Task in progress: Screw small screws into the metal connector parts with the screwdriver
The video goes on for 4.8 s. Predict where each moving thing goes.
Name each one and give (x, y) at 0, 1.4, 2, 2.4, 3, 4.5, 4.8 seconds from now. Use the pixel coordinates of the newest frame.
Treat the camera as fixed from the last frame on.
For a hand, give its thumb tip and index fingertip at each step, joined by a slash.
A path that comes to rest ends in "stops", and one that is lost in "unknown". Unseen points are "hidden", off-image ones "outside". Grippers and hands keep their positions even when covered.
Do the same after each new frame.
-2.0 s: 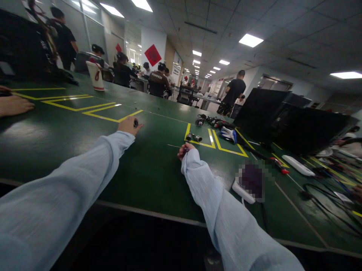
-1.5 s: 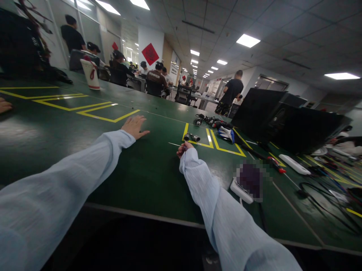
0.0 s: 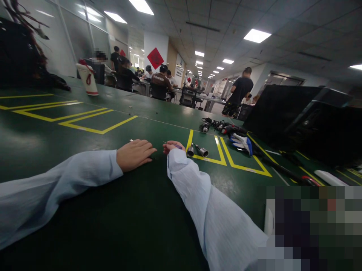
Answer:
purple-handled screwdriver: (174, 146) (168, 147) (160, 149) (161, 148) (161, 145) (155, 152) (157, 151)
cylindrical metal connector: hidden (141, 147) (143, 145) (142, 150) (145, 154) (141, 154) (141, 155)
left hand: (152, 159)/(156, 152) (148, 153)/(149, 144) (147, 148)/(147, 141) (147, 151)/(147, 146) (149, 158)/(149, 149) (146, 154)/(144, 150) (147, 154)/(144, 150)
right hand: (166, 146)/(168, 143) (167, 140)/(164, 145) (152, 146)/(151, 147) (154, 144)/(153, 149) (154, 141)/(153, 150) (147, 149)/(146, 156) (150, 148)/(148, 154)

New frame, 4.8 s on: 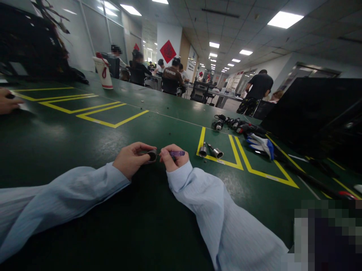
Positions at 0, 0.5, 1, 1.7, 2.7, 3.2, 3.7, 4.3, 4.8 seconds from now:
purple-handled screwdriver: (170, 154) (170, 153) (170, 153) (168, 154) (188, 145) (179, 147) (176, 149) (180, 147) (180, 148)
right hand: (162, 150)/(160, 157) (162, 149)/(161, 157) (162, 149)/(160, 154) (159, 151)/(157, 156) (184, 137)/(183, 145) (175, 140)/(174, 148) (169, 143)/(169, 152) (177, 138)/(176, 148) (175, 140)/(174, 149)

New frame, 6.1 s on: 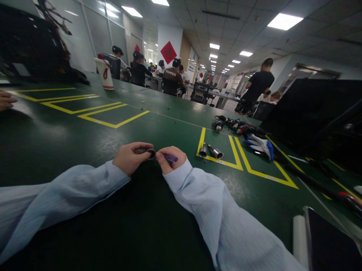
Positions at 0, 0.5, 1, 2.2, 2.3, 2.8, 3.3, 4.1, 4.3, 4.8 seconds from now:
purple-handled screwdriver: (166, 157) (173, 152) (185, 146) (169, 126) (165, 131) (159, 167) (175, 164) (182, 156) (184, 153) (169, 166)
cylindrical metal connector: (150, 154) (150, 156) (151, 163) (153, 191) (152, 198) (136, 249) (141, 237) (149, 188) (148, 179) (143, 179)
small dark screw: hidden hidden hidden hidden hidden hidden (152, 170) (158, 161) (153, 166) hidden
left hand: (155, 155)/(153, 148) (155, 155)/(154, 149) (157, 165)/(157, 157) (148, 207)/(158, 195) (146, 209)/(159, 198) (127, 252)/(151, 250) (131, 243)/(152, 239) (143, 192)/(156, 178) (144, 183)/(154, 171) (140, 181)/(150, 169)
right hand: (158, 154)/(156, 159) (168, 147)/(165, 154) (183, 138)/(180, 145) (163, 129)/(164, 128) (159, 135)/(159, 134) (149, 168)/(149, 169) (170, 152)/(167, 165) (182, 146)/(178, 156) (184, 138)/(180, 155) (150, 159)/(150, 180)

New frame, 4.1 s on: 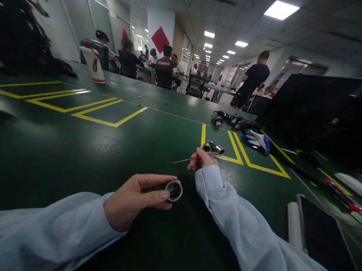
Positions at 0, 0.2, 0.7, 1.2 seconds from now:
purple-handled screwdriver: (197, 157) (205, 156) (198, 171) (186, 191)
cylindrical metal connector: (174, 190) (171, 182) (169, 183) (163, 187)
small dark screw: (174, 163) (176, 170) hidden hidden
left hand: (171, 195)/(177, 180) (171, 186)/(174, 174) (167, 185)/(172, 173) (168, 191)/(169, 180)
right hand: (196, 147)/(193, 157) (204, 143)/(201, 159) (181, 166)/(181, 185) (165, 188)/(172, 202)

